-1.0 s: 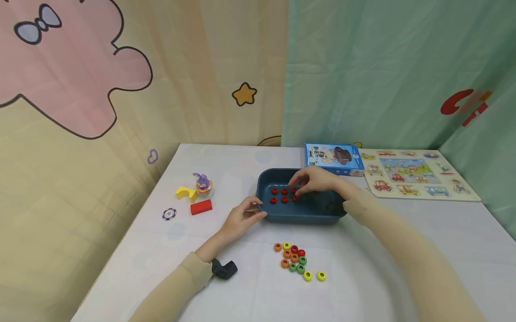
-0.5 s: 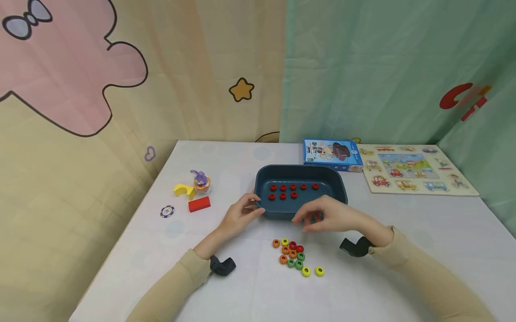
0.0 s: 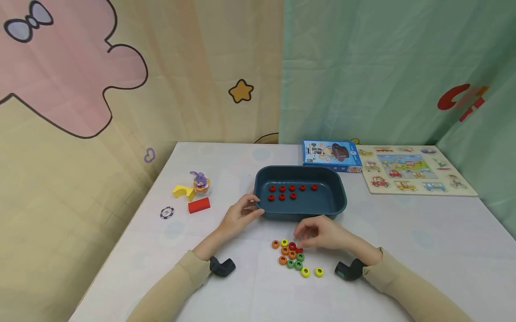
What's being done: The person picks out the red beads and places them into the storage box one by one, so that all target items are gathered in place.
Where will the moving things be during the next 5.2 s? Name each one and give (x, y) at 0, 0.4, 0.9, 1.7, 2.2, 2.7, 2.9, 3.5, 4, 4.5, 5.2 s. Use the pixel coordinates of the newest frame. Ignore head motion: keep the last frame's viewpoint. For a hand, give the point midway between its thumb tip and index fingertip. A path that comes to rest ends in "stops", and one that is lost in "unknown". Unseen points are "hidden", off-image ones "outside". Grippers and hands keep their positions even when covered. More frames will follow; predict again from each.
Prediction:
red bead: (299, 250) (298, 248) (301, 246) (301, 186) (303, 195) stops
red bead: (292, 246) (292, 246) (292, 246) (292, 246) (292, 246) (292, 246) (292, 246) (292, 246) (291, 248) (291, 247) (310, 199)
right hand: (296, 243) (296, 251) (299, 248) (299, 187) (299, 196) (300, 196) (300, 193) (291, 208) (286, 251) (287, 251) (309, 201)

